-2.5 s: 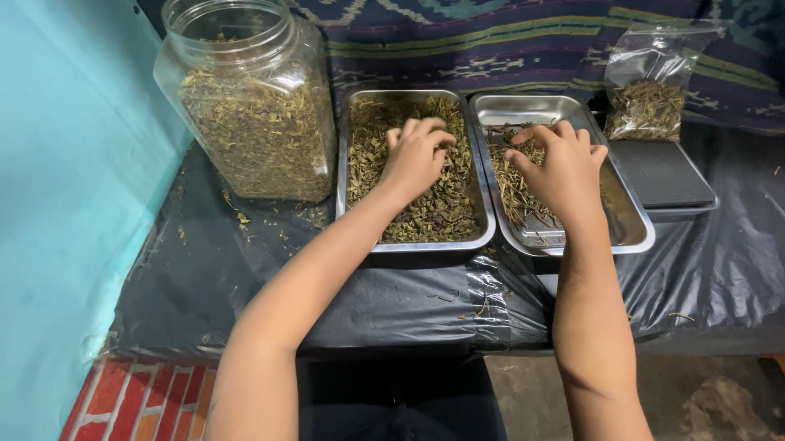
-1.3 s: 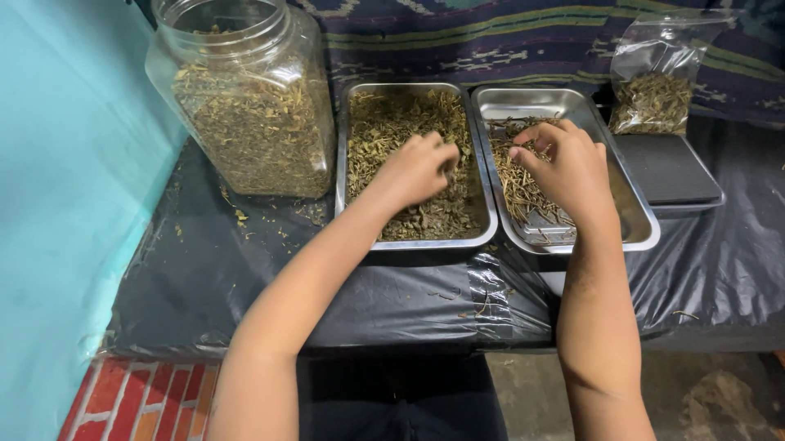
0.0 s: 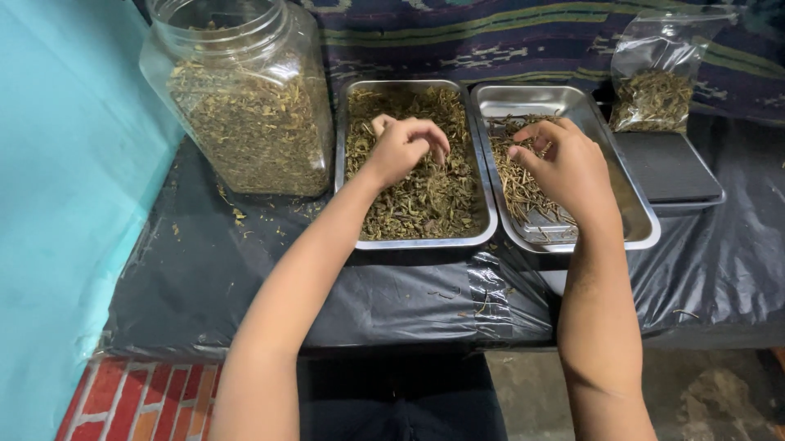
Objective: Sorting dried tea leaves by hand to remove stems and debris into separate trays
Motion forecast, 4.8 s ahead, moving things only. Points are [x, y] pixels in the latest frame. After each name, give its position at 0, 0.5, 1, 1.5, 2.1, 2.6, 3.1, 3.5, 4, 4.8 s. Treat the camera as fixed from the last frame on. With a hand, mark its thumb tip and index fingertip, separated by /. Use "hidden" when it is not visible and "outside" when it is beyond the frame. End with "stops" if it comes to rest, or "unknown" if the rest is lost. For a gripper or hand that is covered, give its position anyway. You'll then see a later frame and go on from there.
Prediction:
left hand: [426, 147]/[451, 152] [418, 175]/[444, 163] [439, 192]/[438, 178] [367, 117]/[393, 78] [390, 129]/[402, 95] [403, 150]/[403, 145] [387, 137]/[391, 138] [412, 157]/[411, 147] [410, 138]/[424, 128] [426, 198]/[423, 195]

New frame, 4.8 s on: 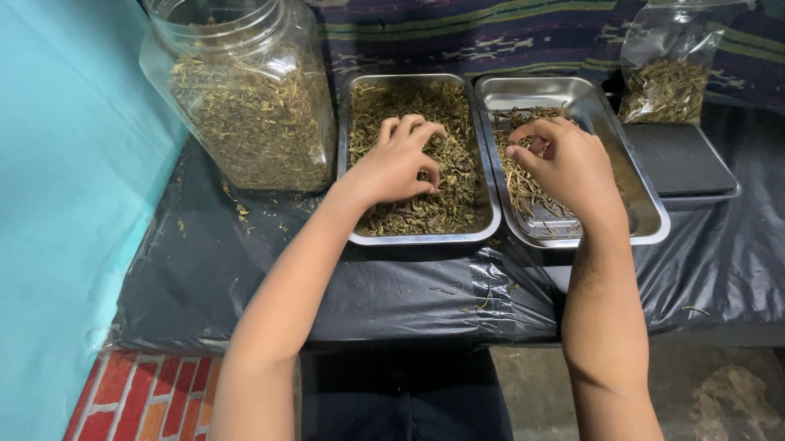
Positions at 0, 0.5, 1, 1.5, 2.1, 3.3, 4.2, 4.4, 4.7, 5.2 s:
thin dried tea stem: hidden hidden hidden hidden hidden hidden hidden hidden [446, 162] [477, 160]
left hand: [430, 193]/[426, 190] [447, 170]/[446, 167] [421, 184]/[416, 182] [454, 166]/[448, 168] [431, 156]/[447, 152] [422, 189]/[422, 186] [438, 163]/[424, 163] [441, 160]/[424, 160] [448, 163]/[435, 162] [438, 145]/[430, 144]
right hand: [512, 154]/[515, 145] [483, 160]/[487, 166] [519, 145]/[531, 146] [464, 173]/[467, 166] [532, 124]/[565, 120] [515, 142]/[528, 133] [501, 145]/[509, 138] [485, 161]/[490, 156] [467, 173]/[466, 162] [487, 163]/[490, 160]

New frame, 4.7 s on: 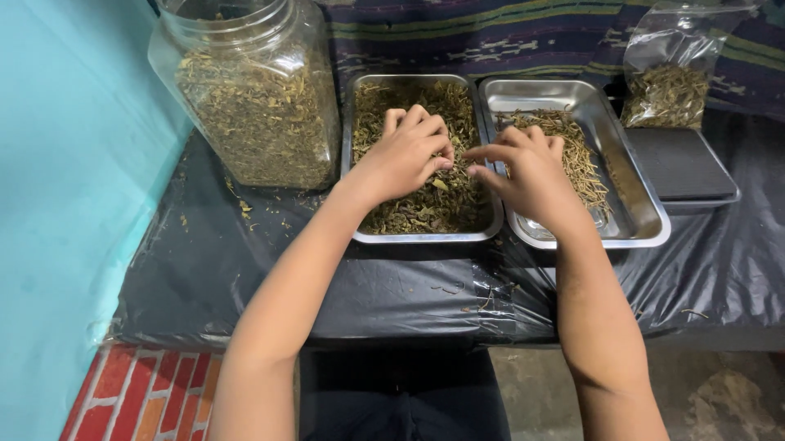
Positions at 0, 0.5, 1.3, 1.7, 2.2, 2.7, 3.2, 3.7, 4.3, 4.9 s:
thin dried tea stem: [451, 163] [482, 161] hidden hidden hidden hidden hidden hidden hidden hidden
left hand: [453, 164]/[441, 163] [443, 146]/[435, 145] [466, 171]/[459, 167] [426, 195]/[433, 194] [431, 162]/[431, 154] [432, 189]/[437, 187] [438, 164]/[430, 164] [438, 173]/[454, 170] [450, 169]/[444, 169] [464, 138]/[457, 136]
right hand: [472, 174]/[472, 163] [492, 165]/[495, 162] [482, 172]/[488, 165] [553, 148]/[563, 135] [546, 150]/[549, 128] [539, 150]/[538, 128] [533, 151]/[532, 129] [522, 155]/[524, 131] [509, 159]/[513, 137] [496, 150]/[509, 154]

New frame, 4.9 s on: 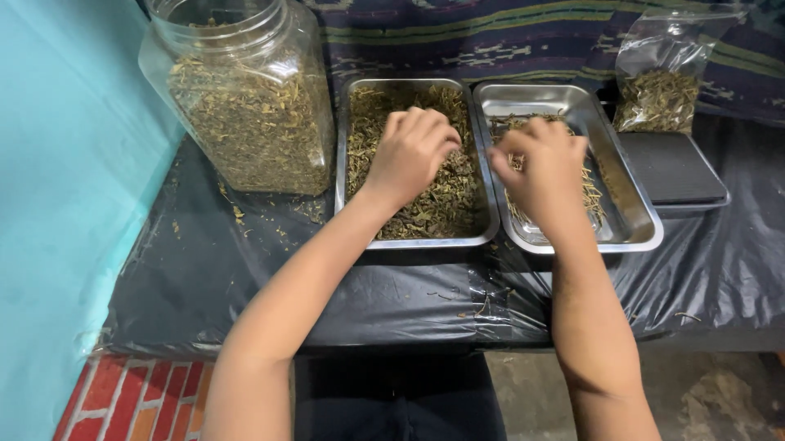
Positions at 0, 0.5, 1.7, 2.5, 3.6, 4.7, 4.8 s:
left hand: [460, 143]/[453, 141] [436, 163]/[428, 160] [421, 168]/[423, 167] [458, 171]/[456, 156] [427, 114]/[439, 108] [412, 139]/[431, 127] [437, 157]/[448, 143]
right hand: [492, 155]/[504, 160] [509, 150]/[523, 132] [519, 148]/[536, 132] [468, 169]/[471, 165] [479, 156]/[483, 151] [562, 139]/[559, 116] [561, 138]/[558, 117]

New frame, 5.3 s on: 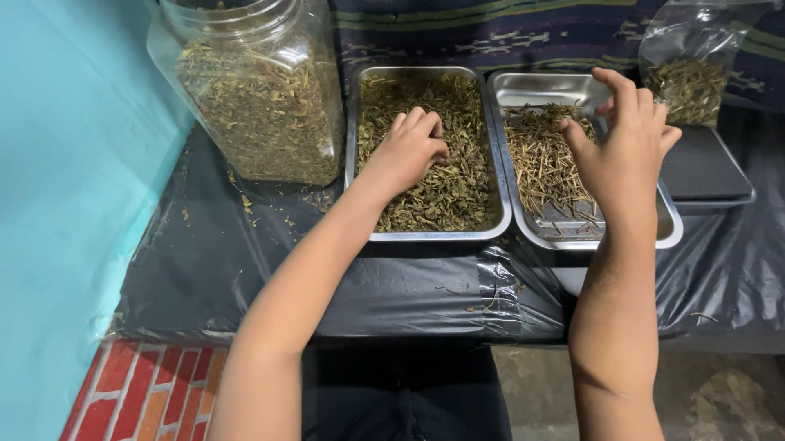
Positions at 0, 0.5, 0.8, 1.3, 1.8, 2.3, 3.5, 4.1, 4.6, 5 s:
left hand: [438, 160]/[443, 157] [456, 151]/[444, 149] [464, 163]/[452, 155] [444, 167]/[448, 158] [432, 120]/[440, 104] [426, 113]/[453, 94] [406, 116]/[434, 95] [421, 167]/[404, 172] [446, 147]/[446, 150] [449, 130]/[445, 135]
right hand: [564, 125]/[596, 75] [501, 152]/[505, 141] [480, 167]/[488, 162] [556, 138]/[561, 118] [553, 135]/[555, 119] [537, 136]/[543, 123] [495, 132]/[488, 127] [582, 128]/[600, 62] [503, 144]/[496, 114] [492, 144]/[498, 139]

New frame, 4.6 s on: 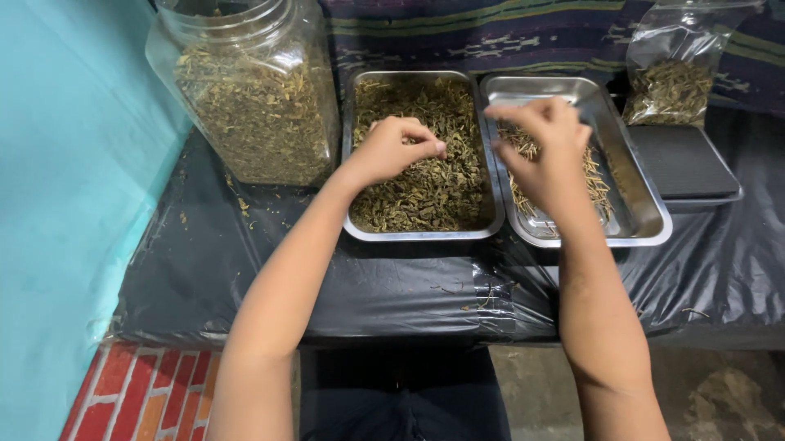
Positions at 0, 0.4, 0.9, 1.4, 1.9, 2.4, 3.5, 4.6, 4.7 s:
thin dried tea stem: hidden hidden [426, 142] [469, 155] [480, 160] hidden hidden hidden hidden
left hand: [442, 149]/[442, 152] [445, 133]/[441, 138] [423, 146]/[422, 143] [475, 152]/[466, 160] [482, 158]/[473, 171] [441, 175]/[445, 174] [462, 158]/[451, 154] [419, 153]/[428, 149] [434, 151]/[454, 147]
right hand: [498, 146]/[491, 116] [487, 147]/[493, 141] [537, 131]/[561, 112] [473, 165]/[474, 149] [480, 167]/[483, 157] [544, 125]/[556, 105] [472, 163]/[477, 155] [541, 129]/[545, 111] [540, 129]/[543, 110]

